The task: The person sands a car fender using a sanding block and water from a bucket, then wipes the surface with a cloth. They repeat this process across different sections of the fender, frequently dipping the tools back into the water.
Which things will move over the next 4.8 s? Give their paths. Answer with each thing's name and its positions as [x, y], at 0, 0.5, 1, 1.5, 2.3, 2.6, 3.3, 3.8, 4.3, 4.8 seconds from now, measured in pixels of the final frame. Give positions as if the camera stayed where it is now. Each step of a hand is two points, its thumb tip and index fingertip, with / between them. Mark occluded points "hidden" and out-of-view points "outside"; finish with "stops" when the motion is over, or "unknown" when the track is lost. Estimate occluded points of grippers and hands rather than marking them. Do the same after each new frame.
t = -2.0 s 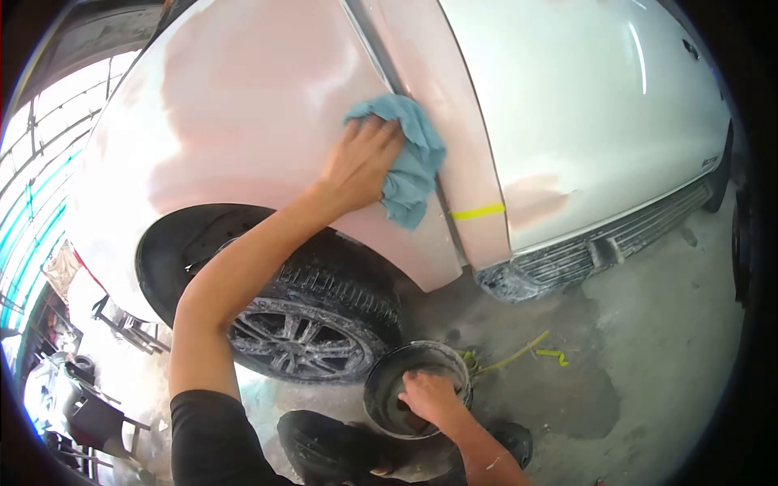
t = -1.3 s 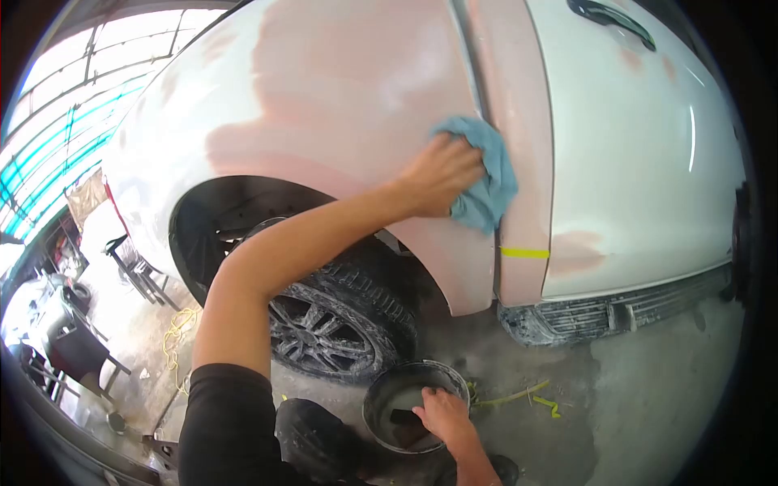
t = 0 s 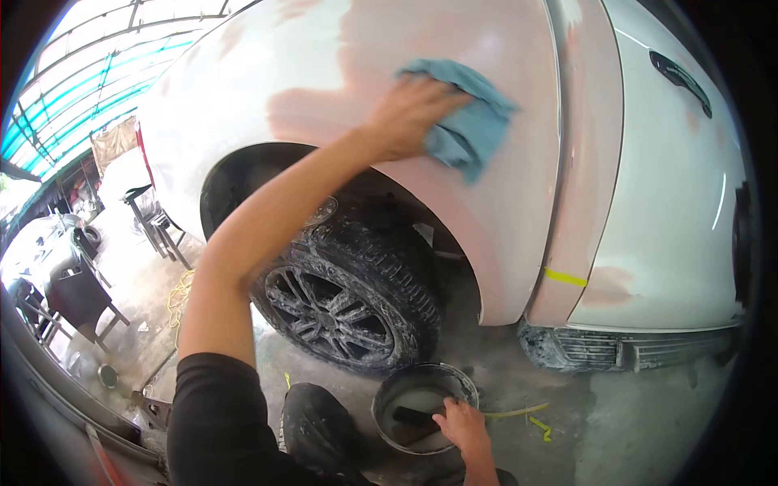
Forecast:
blue cloth: [468, 118] [258, 68] [260, 58] [259, 55] [249, 71] [410, 94] [498, 319] [449, 326] [436, 369] [420, 416]
left hand: [449, 139]/[462, 94] [317, 63]/[304, 34] [331, 47]/[323, 29] [331, 49]/[321, 36] [303, 49]/[273, 38] [474, 164]/[489, 134] [496, 331]/[514, 323] [459, 352]/[462, 348] [426, 443]/[449, 419] [389, 439]/[408, 416]
right hand: [433, 417]/[449, 409] [426, 424]/[441, 412] [422, 422]/[437, 410] [418, 423]/[433, 413] [423, 425]/[436, 417] [430, 420]/[436, 416] [452, 428]/[458, 411] [464, 433]/[468, 428] [439, 462]/[452, 453] [415, 467]/[428, 458]

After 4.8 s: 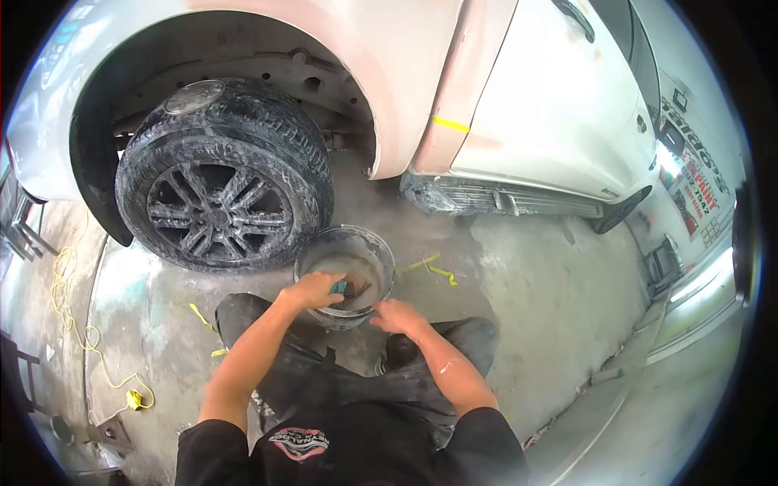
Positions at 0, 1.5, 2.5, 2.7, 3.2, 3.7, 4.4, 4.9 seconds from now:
left hand: [340, 300]/[345, 272] [344, 289]/[344, 261] [341, 287]/[341, 258] [341, 289]/[341, 259] [347, 284]/[352, 258] [385, 273]/[387, 258] [482, 254]/[495, 240] [313, 277]/[315, 264]
right hand: [373, 322]/[378, 310] [452, 141]/[469, 126] [413, 138]/[436, 117] [413, 138]/[436, 116] [381, 241]/[383, 226] [369, 251]/[366, 233] [387, 247]/[386, 238] [377, 255]/[376, 255]

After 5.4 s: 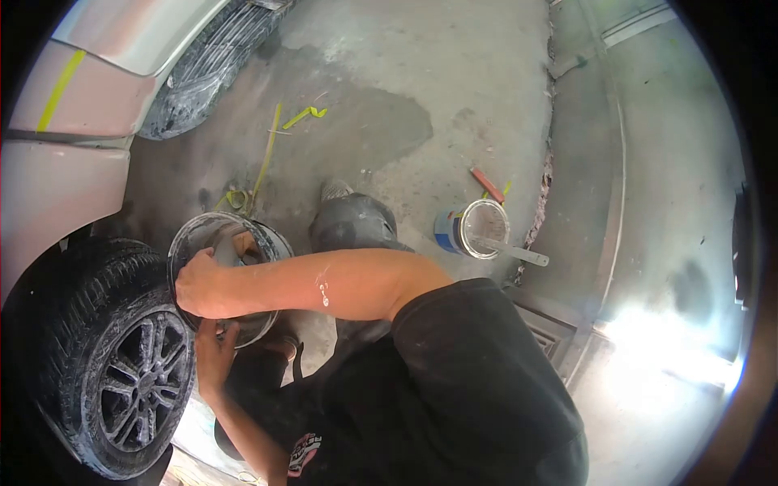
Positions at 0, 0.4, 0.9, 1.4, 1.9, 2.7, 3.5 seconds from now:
left hand: [234, 325]/[223, 314] [232, 332]/[215, 311] [233, 333]/[213, 309] [231, 287]/[229, 281] [238, 266]/[231, 272] [237, 260]/[236, 264] [185, 304]/[170, 293]
right hand: [203, 301]/[199, 294] [207, 297]/[205, 290] [208, 290]/[204, 281] [200, 262]/[175, 234] [246, 226]/[218, 198] [212, 272]/[212, 262] [259, 267]/[253, 244]

